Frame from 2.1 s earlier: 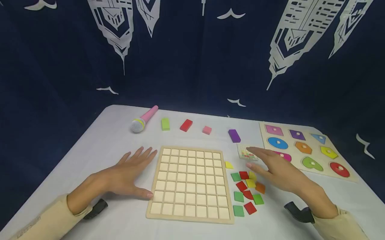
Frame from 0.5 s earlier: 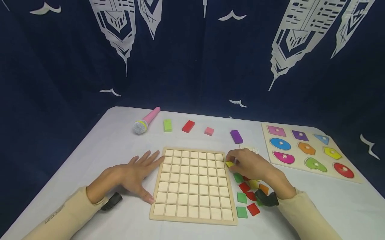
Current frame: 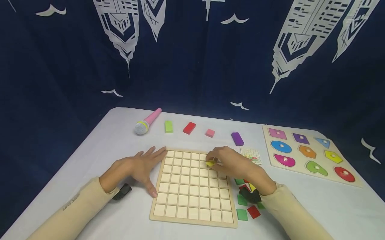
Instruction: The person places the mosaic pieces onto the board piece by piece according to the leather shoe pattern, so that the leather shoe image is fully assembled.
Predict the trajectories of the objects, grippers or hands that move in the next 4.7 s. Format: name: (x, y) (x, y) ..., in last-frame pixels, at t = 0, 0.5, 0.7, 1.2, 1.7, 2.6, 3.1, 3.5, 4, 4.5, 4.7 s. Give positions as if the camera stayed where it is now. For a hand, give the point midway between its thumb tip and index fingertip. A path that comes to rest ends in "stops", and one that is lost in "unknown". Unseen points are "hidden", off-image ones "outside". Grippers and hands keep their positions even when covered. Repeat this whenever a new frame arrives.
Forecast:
yellow quarter-circle tile: (210, 163) (190, 170) (187, 172) (178, 178) stops
right hand: (214, 165) (195, 170) (191, 173) (182, 179) (183, 184) (215, 183) (246, 177) (258, 181) (258, 181) (256, 178) (252, 176)

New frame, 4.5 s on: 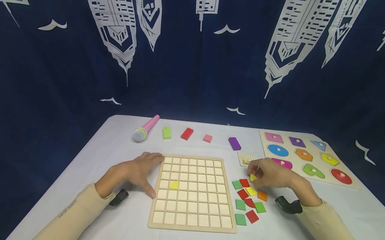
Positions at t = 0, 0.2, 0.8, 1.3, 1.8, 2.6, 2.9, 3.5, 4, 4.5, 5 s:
yellow quarter-circle tile: (253, 177) (249, 176) (213, 178) (195, 182) (191, 184) stops
orange square tile: (262, 195) (262, 195) (262, 195) (262, 195) (262, 195) (262, 195) (262, 195) (262, 195) (262, 195) (259, 193) (256, 188)
left hand: (165, 176) (167, 170) (166, 165) stops
right hand: (253, 182) (249, 180) (216, 180) (199, 184) (194, 186) (199, 198) (209, 197) (252, 193) (265, 195) (265, 195) (261, 191)

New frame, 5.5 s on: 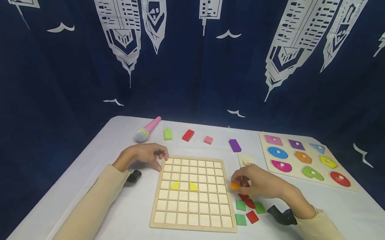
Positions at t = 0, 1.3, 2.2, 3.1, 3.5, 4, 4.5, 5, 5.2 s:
orange square tile: (235, 186) (175, 195) stops
yellow square tile: (251, 191) (251, 191) (251, 191) (251, 191) (251, 191) (250, 192) (250, 193) (239, 187) (226, 184)
right hand: (237, 188) (180, 198) (190, 200) (246, 191) (256, 192) (255, 193) (255, 195) (243, 190) (230, 187)

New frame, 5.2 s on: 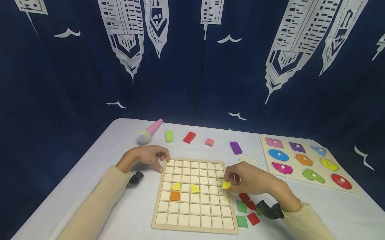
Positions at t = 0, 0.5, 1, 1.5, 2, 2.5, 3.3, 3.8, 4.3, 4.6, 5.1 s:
yellow square tile: (227, 185) (194, 190) (186, 197) stops
green square tile: (242, 207) (242, 207) (242, 207) (242, 207) (242, 207) (242, 207) (242, 207) (242, 208) (228, 199) (196, 198) (177, 206)
right hand: (231, 188) (201, 192) (192, 198) (194, 201) (203, 201) (236, 208) (245, 213) (245, 211) (232, 203) (204, 200) (183, 209)

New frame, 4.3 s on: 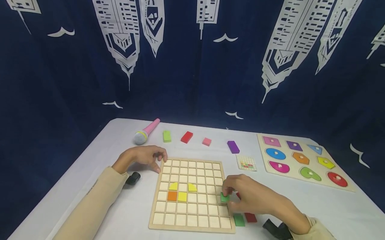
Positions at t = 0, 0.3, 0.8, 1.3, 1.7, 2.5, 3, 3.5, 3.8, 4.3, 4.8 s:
green square tile: (225, 198) (193, 198) (174, 206) stops
red square tile: (242, 184) (242, 184) (242, 184) (242, 184) (242, 184) (242, 185) (242, 185) (235, 181) (213, 188) (184, 204) (181, 207)
right hand: (229, 202) (201, 200) (180, 209) (177, 211) (178, 220) (231, 199) (246, 186) (237, 184) (216, 190) (188, 206) (185, 211)

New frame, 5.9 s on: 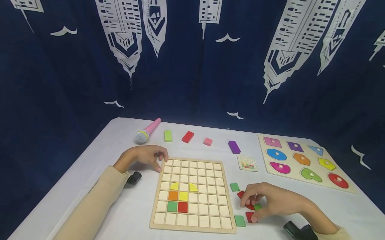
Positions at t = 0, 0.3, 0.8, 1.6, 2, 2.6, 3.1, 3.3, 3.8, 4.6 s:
red square tile: (250, 217) (250, 217) (250, 217) (251, 215) (247, 211) (208, 204) (198, 205) (196, 208) stops
right hand: (251, 212) (257, 217) (255, 219) (252, 216) (247, 214) (210, 207) (200, 208) (198, 211) (199, 212) (234, 205)

